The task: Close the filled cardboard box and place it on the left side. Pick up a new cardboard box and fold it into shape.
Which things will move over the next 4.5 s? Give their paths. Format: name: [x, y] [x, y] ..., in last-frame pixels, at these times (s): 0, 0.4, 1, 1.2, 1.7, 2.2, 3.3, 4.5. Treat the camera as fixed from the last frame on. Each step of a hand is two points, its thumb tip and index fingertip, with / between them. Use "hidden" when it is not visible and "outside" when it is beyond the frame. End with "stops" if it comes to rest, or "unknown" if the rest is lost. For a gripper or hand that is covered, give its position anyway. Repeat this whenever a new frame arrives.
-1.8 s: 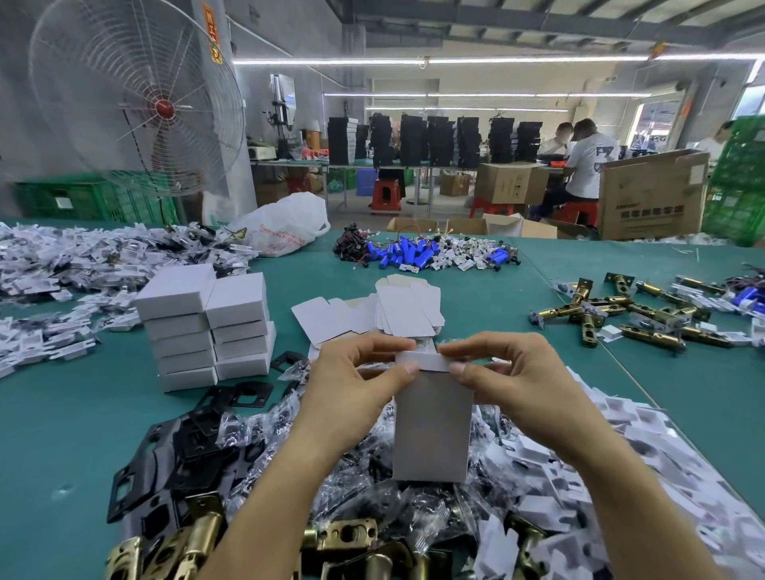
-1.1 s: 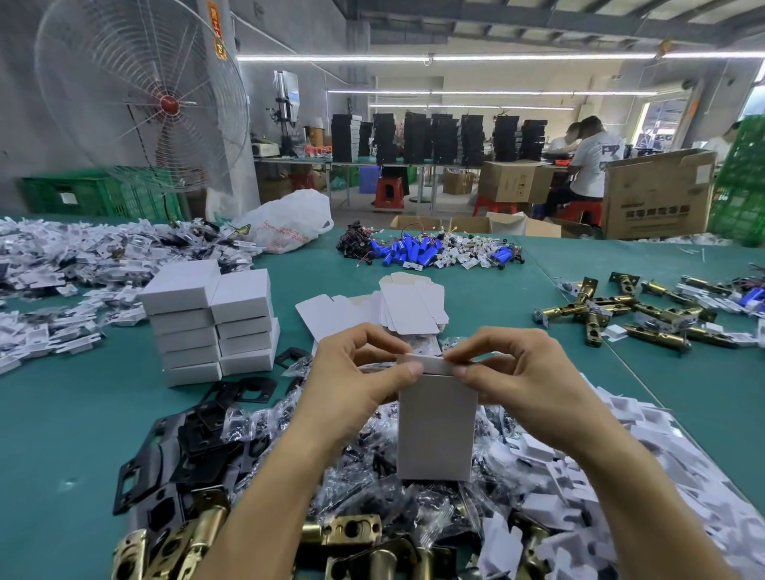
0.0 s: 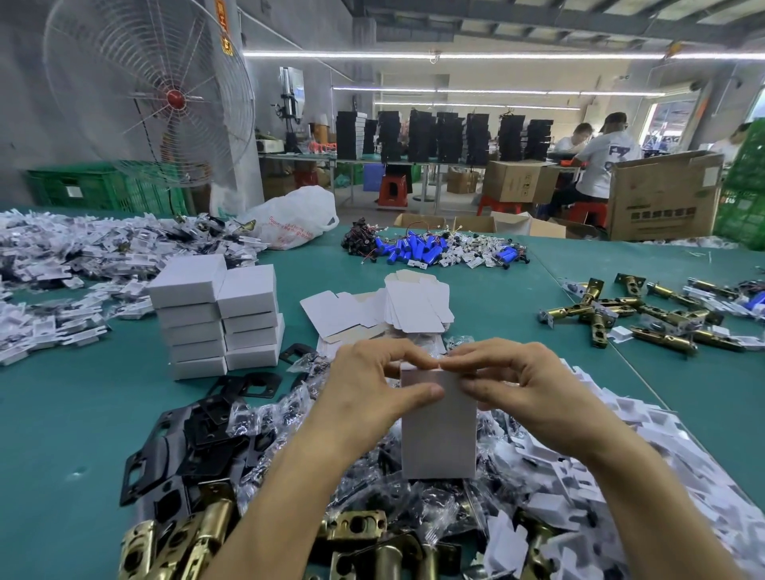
filled white cardboard box: [439, 423] [440, 422] [409, 339] [400, 354] [434, 339] [414, 303] [247, 271] [246, 270]
white folding cardboard box: hidden hidden hidden hidden hidden [425, 263] [425, 263] [426, 298]
left hand: [443, 388]/[438, 364] [438, 376]/[433, 366] [388, 320]/[375, 318] [364, 322]/[363, 332] [435, 331]/[416, 332] [393, 303]/[389, 325] [263, 273]/[265, 289] [402, 315]/[407, 323]
right hand: [458, 386]/[439, 367] [454, 385]/[436, 363] [444, 343]/[435, 319] [438, 355]/[425, 342] [449, 361]/[443, 365] [472, 326]/[477, 303] [445, 356]/[437, 344] [438, 398]/[432, 386]

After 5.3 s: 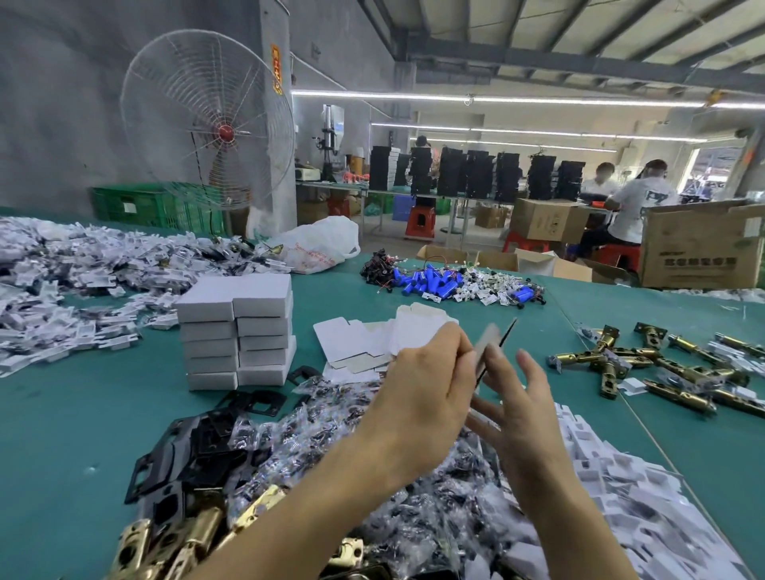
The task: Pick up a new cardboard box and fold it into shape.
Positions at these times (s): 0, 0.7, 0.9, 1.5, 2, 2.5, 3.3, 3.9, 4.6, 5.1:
white folding cardboard box: [488, 348] [479, 388] [481, 383] [386, 370] [388, 337] [393, 354] [408, 375] [402, 376] [397, 369] [385, 362]
left hand: [478, 347]/[469, 373] [467, 386]/[466, 396] [483, 397]/[463, 407] [417, 353]/[359, 316] [423, 378]/[381, 292] [420, 376]/[398, 343] [446, 402]/[413, 319] [436, 391]/[406, 323] [433, 384]/[395, 314] [432, 371]/[389, 307]
right hand: [488, 352]/[512, 333] [464, 387]/[484, 350] [469, 388]/[475, 354] [397, 415]/[387, 353] [439, 358]/[433, 322] [401, 377]/[383, 370] [442, 361]/[445, 359] [425, 351]/[408, 344] [410, 367]/[405, 348] [407, 392]/[404, 362]

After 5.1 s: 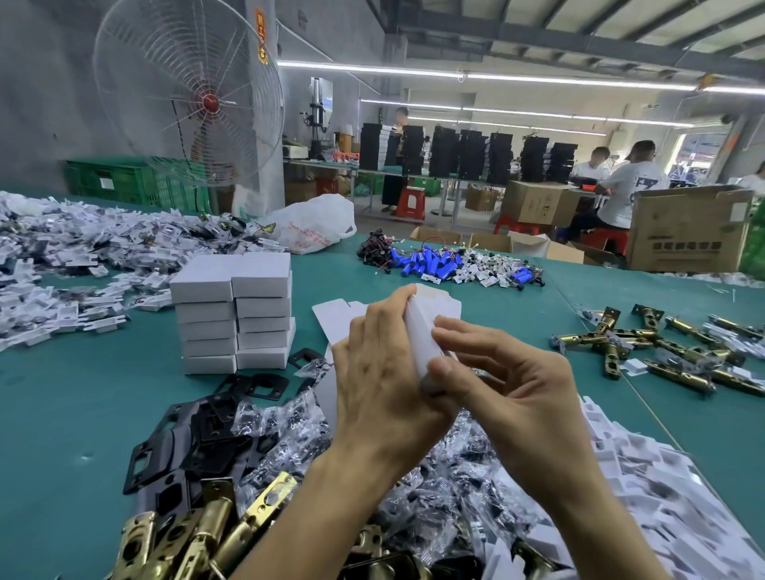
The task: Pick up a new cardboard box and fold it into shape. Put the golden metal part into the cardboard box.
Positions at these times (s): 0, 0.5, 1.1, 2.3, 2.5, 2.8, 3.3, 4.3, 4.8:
white folding cardboard box: [422, 344] [415, 358] [421, 311] [378, 310] [387, 317] [368, 310] [258, 260] [277, 263] [303, 259]
left hand: [457, 354]/[408, 286] [447, 367]/[426, 331] [371, 282]/[421, 320] [432, 328]/[408, 318] [451, 320]/[423, 311] [421, 302]/[376, 297] [328, 252]/[298, 256] [330, 260]/[318, 243] [344, 280]/[341, 254]
right hand: [438, 376]/[433, 344] [408, 368]/[398, 330] [443, 373]/[468, 315] [390, 378]/[390, 310] [403, 380]/[397, 314] [421, 355]/[399, 326] [277, 508]/[247, 495] [263, 516]/[259, 476] [344, 434]/[348, 410]

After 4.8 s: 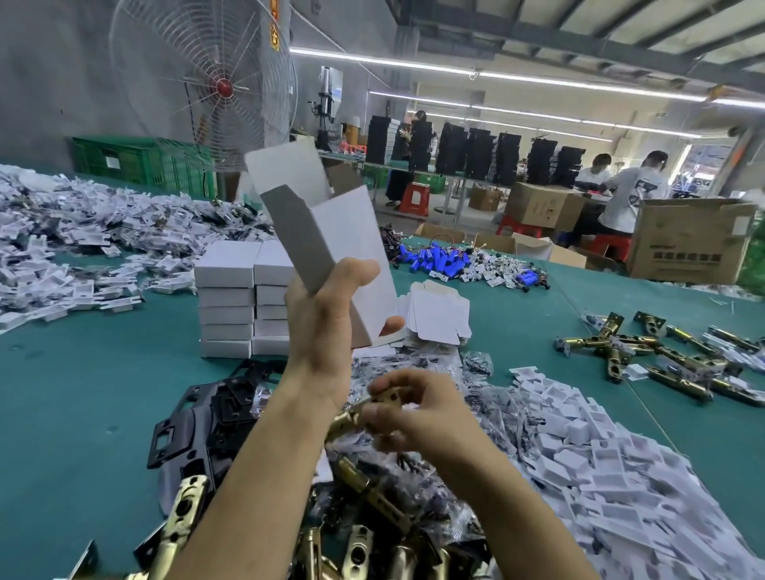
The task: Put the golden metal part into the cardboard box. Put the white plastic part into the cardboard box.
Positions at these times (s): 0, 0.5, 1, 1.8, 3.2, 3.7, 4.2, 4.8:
white folding cardboard box: [341, 251] [443, 304] [467, 363] [490, 374] [465, 337] [478, 362] [476, 365] [473, 355]
golden metal door latch: [362, 414] [520, 349] [598, 307] [525, 331] hidden hidden hidden hidden
white plastic part: hidden hidden hidden hidden [583, 301] [545, 325] hidden hidden
left hand: [380, 273]/[376, 248] [455, 323]/[432, 300] [462, 392]/[460, 363] [474, 404]/[483, 368] [472, 379]/[468, 346] [483, 395]/[480, 370] [480, 389]/[477, 369] [468, 384]/[465, 363]
right hand: [365, 421]/[369, 398] [523, 339]/[549, 306] [619, 316]/[663, 269] [516, 346]/[525, 316] [589, 318]/[624, 255] [539, 346]/[532, 310] [511, 358]/[504, 348] [494, 363]/[493, 338]

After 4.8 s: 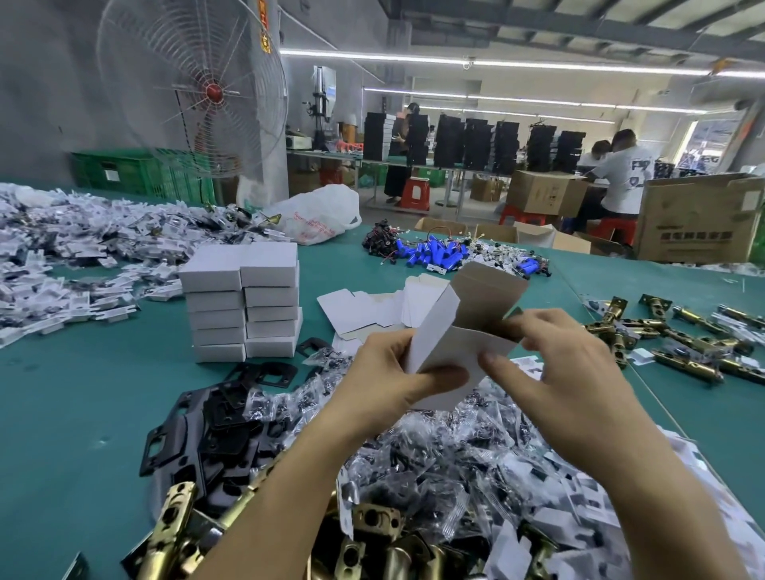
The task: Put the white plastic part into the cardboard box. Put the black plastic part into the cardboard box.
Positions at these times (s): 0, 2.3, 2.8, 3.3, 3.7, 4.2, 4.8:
white folding cardboard box: [461, 347] [352, 262] [355, 265] [367, 264] [368, 267] [368, 266] [378, 274]
left hand: [458, 377]/[454, 356] [373, 270]/[366, 266] [380, 275]/[376, 268] [387, 273]/[380, 267] [391, 275]/[382, 277] [387, 275]/[381, 274] [394, 282]/[387, 279]

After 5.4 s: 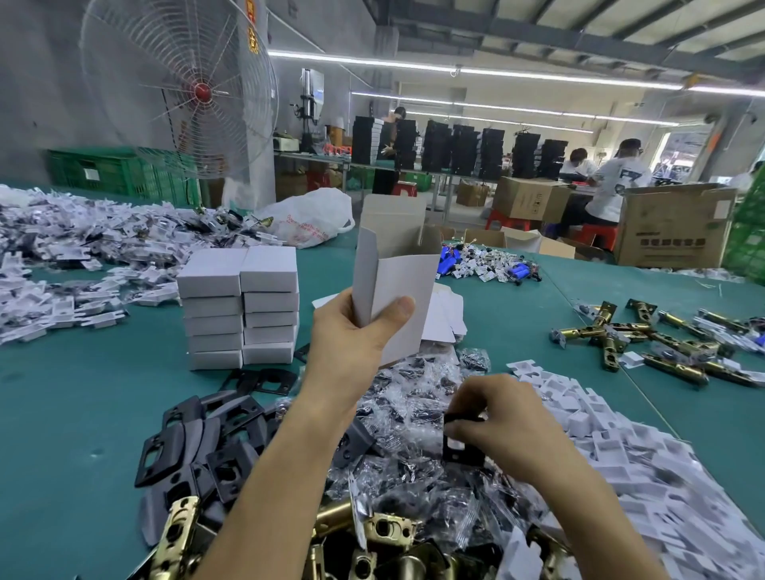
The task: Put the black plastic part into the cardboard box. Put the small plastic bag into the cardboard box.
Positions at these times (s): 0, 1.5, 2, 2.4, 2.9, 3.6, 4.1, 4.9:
white folding cardboard box: [396, 289] [472, 368] [474, 347] [479, 361] [410, 297] [421, 315] [473, 373] [461, 356]
black plastic plate: [464, 440] [492, 340] [493, 342] [498, 355] hidden hidden hidden hidden
small clear plastic bag: hidden hidden hidden hidden hidden [487, 376] [488, 323] hidden
left hand: [409, 298]/[400, 290] [466, 403]/[478, 368] [477, 389]/[490, 351] [477, 401]/[486, 365] [454, 317]/[430, 287] [446, 337]/[435, 319] [480, 399]/[492, 366] [472, 382]/[468, 351]
right hand: [447, 428]/[453, 423] [507, 334]/[500, 312] [504, 338]/[490, 318] [505, 351]/[469, 343] [474, 433]/[465, 394] [500, 379]/[481, 346] [505, 323]/[497, 301] [513, 315]/[507, 288]

